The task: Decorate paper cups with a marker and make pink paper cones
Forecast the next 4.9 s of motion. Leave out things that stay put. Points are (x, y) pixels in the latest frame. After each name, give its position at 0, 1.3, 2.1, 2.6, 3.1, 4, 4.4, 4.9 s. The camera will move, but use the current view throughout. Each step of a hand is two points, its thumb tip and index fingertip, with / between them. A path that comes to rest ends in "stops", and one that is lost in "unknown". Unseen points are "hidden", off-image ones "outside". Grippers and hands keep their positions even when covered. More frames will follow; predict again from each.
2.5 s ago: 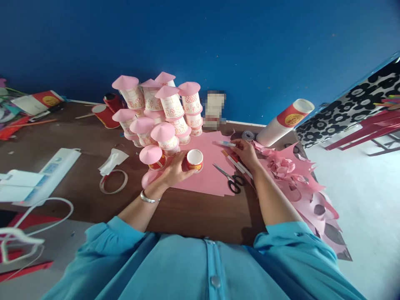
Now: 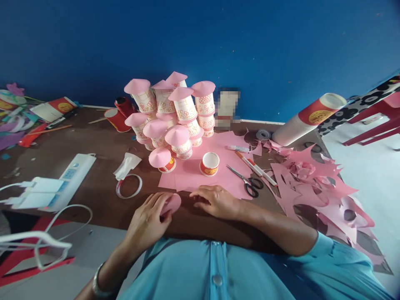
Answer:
pink paper cone: (171, 203) (192, 194) (212, 158) (212, 161) (213, 162) (213, 161) (212, 161) (215, 161)
left hand: (165, 207)/(174, 195) (183, 186)/(183, 185) (208, 151)/(202, 150) (208, 154)/(203, 153) (209, 157)/(204, 155) (206, 157)/(204, 158) (205, 156)/(202, 156) (209, 157)/(207, 154)
right hand: (194, 204)/(189, 197) (196, 195)/(206, 199) (220, 155)/(224, 166) (220, 156)/(224, 166) (220, 155)/(225, 165) (217, 164)/(219, 144) (208, 167)/(213, 143) (214, 165)/(215, 143)

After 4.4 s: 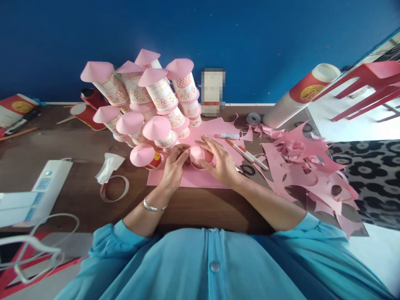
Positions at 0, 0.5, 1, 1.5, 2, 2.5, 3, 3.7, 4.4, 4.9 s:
red paper cup: (199, 163) (202, 164) (202, 165) (208, 166) (208, 166) (208, 166) (208, 166) (203, 166) stops
pink paper cone: (199, 153) (203, 153) (203, 153) (206, 157) (210, 155) (212, 155) (208, 153) (206, 156) stops
left hand: (192, 149)/(189, 149) (195, 150)/(193, 147) (195, 151)/(193, 149) (215, 160)/(209, 133) (224, 157)/(229, 149) (223, 163)/(227, 155) (207, 173)/(205, 136) (211, 167)/(209, 151) (209, 171)/(202, 140) (213, 164)/(213, 150)
right hand: (195, 161)/(198, 134) (201, 158)/(200, 134) (197, 158)/(198, 134) (230, 137)/(234, 116) (240, 127)/(237, 118) (236, 127)/(235, 120) (230, 131)/(228, 122) (200, 162)/(209, 128) (204, 163)/(213, 128) (200, 164)/(210, 131)

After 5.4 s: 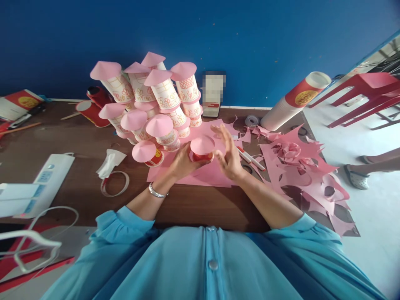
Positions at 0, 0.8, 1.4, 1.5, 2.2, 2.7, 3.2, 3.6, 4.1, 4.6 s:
red paper cup: (204, 157) (211, 140) (199, 150) (199, 150) (201, 154) (206, 149) (207, 155) (210, 156) (213, 161) (204, 151)
pink paper cone: (203, 142) (204, 122) (189, 133) (189, 133) (192, 138) (197, 136) (203, 138) (208, 139) (214, 147) (206, 137)
right hand: (212, 154)/(219, 123) (208, 160)/(215, 126) (197, 171)/(202, 139) (198, 171)/(202, 139) (197, 170)/(202, 140) (204, 165)/(206, 139) (205, 169)/(203, 139) (206, 167)/(204, 142) (219, 170)/(201, 146) (206, 170)/(200, 138)

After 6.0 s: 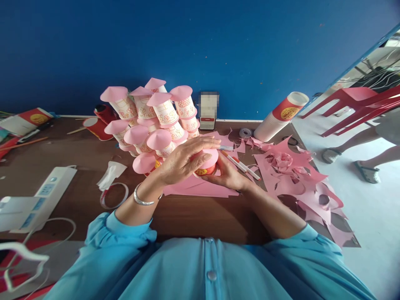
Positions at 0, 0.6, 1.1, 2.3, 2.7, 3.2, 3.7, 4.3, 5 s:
red paper cup: (205, 168) (205, 168) (201, 171) hidden (198, 175) stops
pink paper cone: (207, 156) (207, 156) (201, 162) (203, 165) (198, 166) (195, 165) (196, 166) (197, 167) (198, 169)
left hand: (210, 158)/(223, 146) (211, 165)/(222, 141) (207, 183)/(199, 141) (212, 173)/(216, 155) (206, 176)/(204, 144) (201, 176)/(196, 150) (201, 182)/(193, 153) (202, 180)/(198, 158) (200, 182)/(197, 162)
right hand: (199, 177)/(197, 152) (199, 177)/(197, 154) (196, 179)/(199, 155) (207, 176)/(199, 157) (209, 161)/(202, 147) (196, 173)/(193, 153) (198, 175)/(195, 152) (191, 173)/(190, 150) (212, 166)/(215, 140)

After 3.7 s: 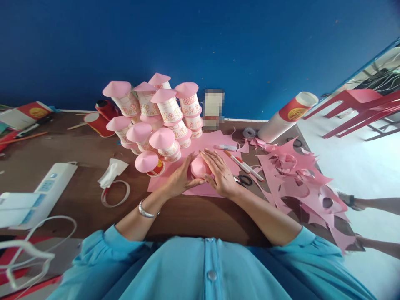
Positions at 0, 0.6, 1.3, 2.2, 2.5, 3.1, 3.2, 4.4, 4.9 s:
red paper cup: (199, 175) (200, 177) (199, 176) (153, 191) (141, 179) (126, 164) (127, 163) (132, 163) (132, 163)
pink paper cone: (200, 166) (201, 167) (202, 169) (142, 188) (132, 174) (119, 156) (121, 156) (126, 155) (126, 155)
left hand: (204, 181)/(196, 152) (204, 179)/(201, 157) (203, 181)/(200, 161) (155, 197)/(145, 183) unknown
right hand: (202, 174)/(199, 151) (195, 173)/(195, 149) (217, 166)/(221, 140) (207, 165)/(204, 155) (205, 167)/(202, 157) (204, 169)/(200, 161) (204, 169)/(200, 161) (203, 168)/(198, 167) (230, 153)/(225, 147)

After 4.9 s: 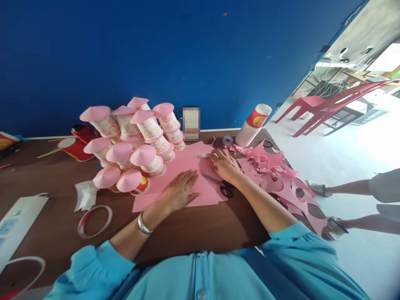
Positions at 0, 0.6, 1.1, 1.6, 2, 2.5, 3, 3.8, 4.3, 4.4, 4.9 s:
left hand: (198, 192)/(198, 175) (189, 190)/(191, 185) (183, 190)/(186, 193) (181, 193)/(185, 194) (181, 189)/(183, 192) stops
right hand: (212, 161)/(207, 156) (203, 182)/(201, 181) (204, 204)/(203, 205) (200, 205)/(198, 201) (199, 206)/(196, 201) (200, 204)/(196, 200) (200, 203)/(196, 199) (198, 201)/(199, 203) stops

